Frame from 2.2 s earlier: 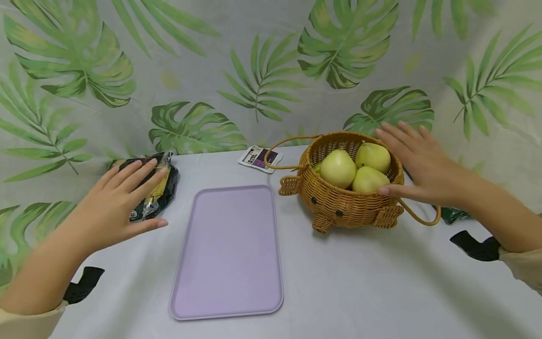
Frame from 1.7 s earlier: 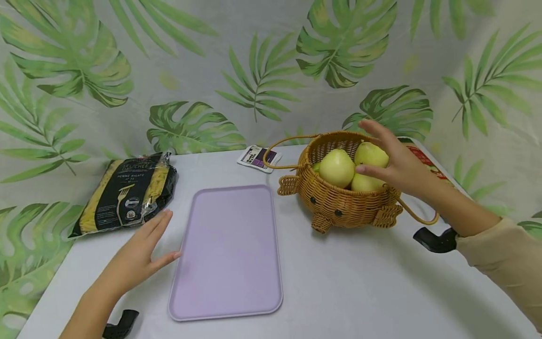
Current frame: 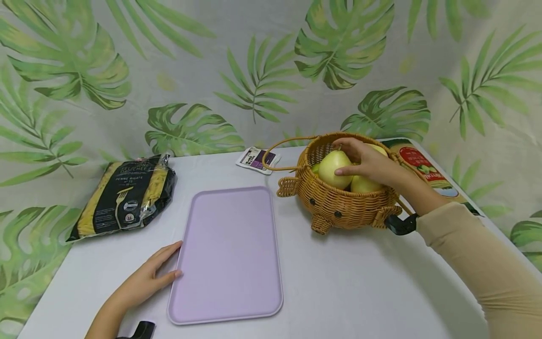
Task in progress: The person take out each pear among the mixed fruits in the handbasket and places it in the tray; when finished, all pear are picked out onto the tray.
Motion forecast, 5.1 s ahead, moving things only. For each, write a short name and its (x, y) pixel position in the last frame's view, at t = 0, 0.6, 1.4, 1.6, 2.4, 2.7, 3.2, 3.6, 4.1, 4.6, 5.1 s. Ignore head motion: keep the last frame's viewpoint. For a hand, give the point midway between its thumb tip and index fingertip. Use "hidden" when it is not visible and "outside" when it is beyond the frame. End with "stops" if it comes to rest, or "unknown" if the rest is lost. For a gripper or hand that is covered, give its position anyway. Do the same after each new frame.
pale yellow pear: (335, 169) (335, 170) (335, 156) (325, 152) (225, 192) (220, 204) (212, 207) stops
right hand: (337, 158) (335, 163) (335, 148) (324, 144) (226, 186) (220, 198) (214, 202) (214, 196) (257, 171) (348, 156) (368, 161)

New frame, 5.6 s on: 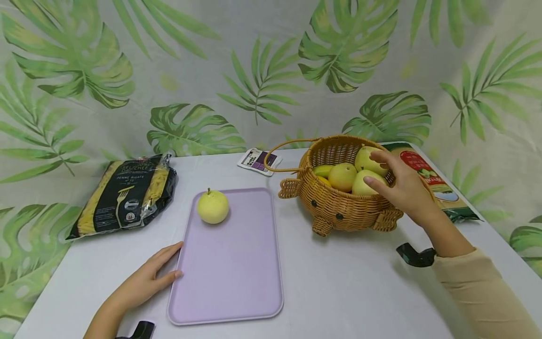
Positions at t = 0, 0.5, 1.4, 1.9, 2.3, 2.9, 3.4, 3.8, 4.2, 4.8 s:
pale yellow pear: (368, 185) (368, 185) (368, 184) (367, 183) (365, 180) (356, 165) (291, 171) (248, 194) (246, 201) (245, 201)
right hand: (371, 167) (366, 169) (361, 174) (359, 175) (360, 172) (356, 158) (293, 166) (248, 186) (245, 192) (244, 195)

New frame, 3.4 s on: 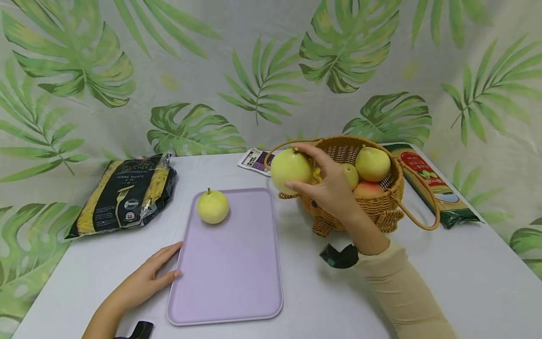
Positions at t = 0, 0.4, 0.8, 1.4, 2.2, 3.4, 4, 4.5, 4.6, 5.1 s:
pale yellow pear: (291, 171) (248, 194) (246, 201) stops
right hand: (294, 166) (248, 186) (245, 193) (244, 195) (273, 177) (386, 145) (374, 153) (370, 157) stops

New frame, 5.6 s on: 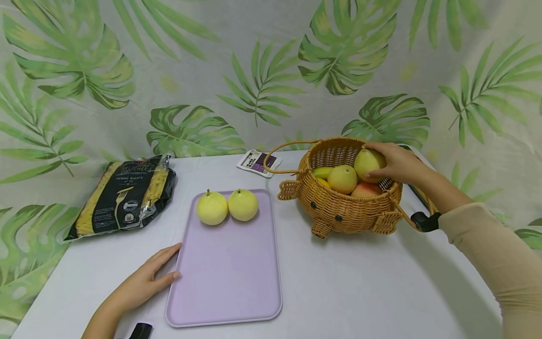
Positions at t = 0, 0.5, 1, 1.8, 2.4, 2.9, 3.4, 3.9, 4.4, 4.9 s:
pale yellow pear: (370, 165) (372, 154) (345, 156) (224, 217) (217, 233) (215, 239) stops
right hand: (366, 160) (370, 148) (345, 152) (224, 212) (215, 228) (214, 235) (212, 234) (237, 208) (328, 180) (370, 148)

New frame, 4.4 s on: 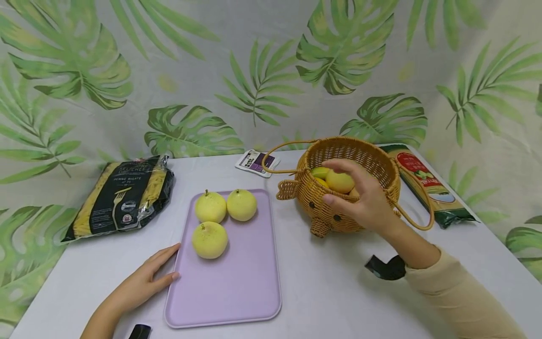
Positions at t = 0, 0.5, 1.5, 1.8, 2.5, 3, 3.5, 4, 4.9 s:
darker yellow-green pear: (340, 180) (340, 180) (340, 180) (340, 180) (340, 180) (340, 179) (341, 177) (348, 163) (292, 193)
right hand: (326, 179) (368, 147) (350, 160) (347, 162) (343, 170) (339, 172) (339, 171) (346, 157) (296, 187)

